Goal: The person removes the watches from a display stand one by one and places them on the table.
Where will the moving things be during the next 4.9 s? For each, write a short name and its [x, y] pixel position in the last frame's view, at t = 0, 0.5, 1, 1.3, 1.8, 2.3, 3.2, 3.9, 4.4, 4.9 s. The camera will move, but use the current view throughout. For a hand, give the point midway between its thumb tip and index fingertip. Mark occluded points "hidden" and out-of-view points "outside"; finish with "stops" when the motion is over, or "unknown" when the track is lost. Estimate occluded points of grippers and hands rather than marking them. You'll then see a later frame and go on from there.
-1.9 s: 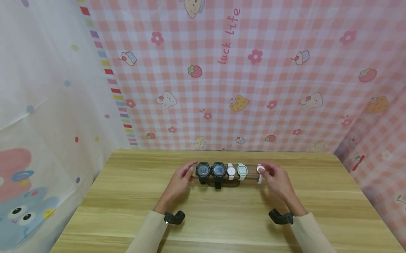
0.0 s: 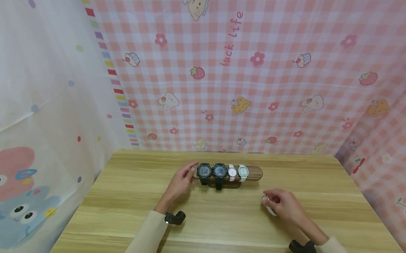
right hand: [259, 194] [255, 199] [253, 200] [256, 192] [258, 172] [244, 167] [239, 168] [238, 167] [238, 168] [244, 167]

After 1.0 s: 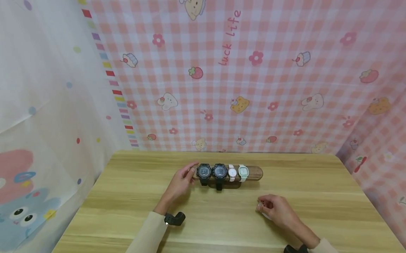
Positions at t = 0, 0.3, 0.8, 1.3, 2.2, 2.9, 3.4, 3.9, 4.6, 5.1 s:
mint green digital watch: [244, 172] [244, 172] [244, 172] [244, 172] [244, 173] [244, 171] [244, 172] [249, 172] [265, 172] [255, 186]
right hand: [253, 200] [256, 192] [258, 172] [244, 167] [239, 168] [237, 167] [238, 168] [244, 167] [259, 168] [247, 182]

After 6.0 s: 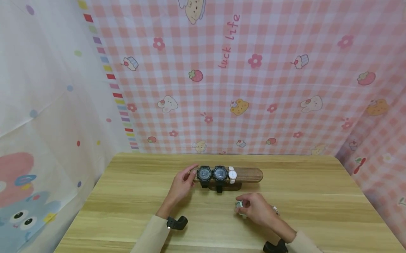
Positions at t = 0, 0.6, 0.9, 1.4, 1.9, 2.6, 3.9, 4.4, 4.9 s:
white-faced watch with pale pink strap: [233, 175] [233, 175] [233, 175] [233, 175] [232, 175] [233, 175] [247, 175] [252, 175] [257, 174]
right hand: [233, 201] [230, 204] [231, 202] [231, 176] [228, 170] [228, 170] [240, 170] [246, 170] [251, 170]

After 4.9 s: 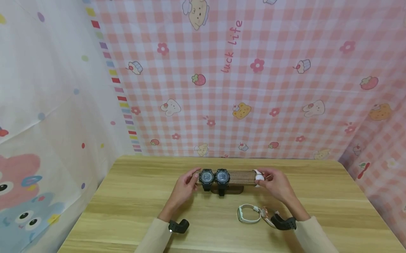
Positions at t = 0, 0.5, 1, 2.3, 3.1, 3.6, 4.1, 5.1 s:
white-faced watch with pale pink strap: [259, 178] [265, 178] [271, 178] [231, 198] [222, 207] [219, 209] [219, 211] [226, 212]
right hand: [253, 174] [258, 174] [263, 173] [225, 194] [217, 203] [214, 206] [214, 211] [242, 173]

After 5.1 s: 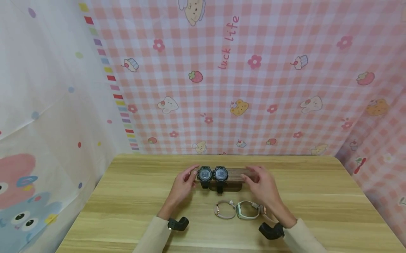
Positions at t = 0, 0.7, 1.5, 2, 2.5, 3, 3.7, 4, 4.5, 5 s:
black digital sports watch: [205, 174] [205, 174] [205, 174] [205, 175] [204, 175] [198, 175] [194, 175] [190, 175] [181, 178] [188, 192]
left hand: [198, 166] [197, 167] [195, 163] [205, 167] [206, 170] [202, 170] [197, 169] [193, 170] [186, 172] [193, 187]
right hand: [240, 170] [252, 167] stops

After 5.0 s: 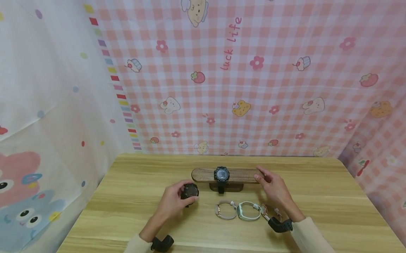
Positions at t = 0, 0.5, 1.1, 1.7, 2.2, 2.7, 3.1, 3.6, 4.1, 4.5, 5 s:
black digital sports watch: [190, 192] [201, 201] [206, 204] [206, 205] [203, 207] stops
black digital sports watch: [221, 175] [221, 175] [221, 175] [221, 175] [221, 175] [222, 175] [221, 175] [216, 175] [210, 175] [203, 174] [198, 174]
left hand: [195, 187] [205, 196] [211, 200] [212, 200] [213, 183] [222, 173] [223, 173] [217, 173] [212, 172] [205, 171] [199, 171]

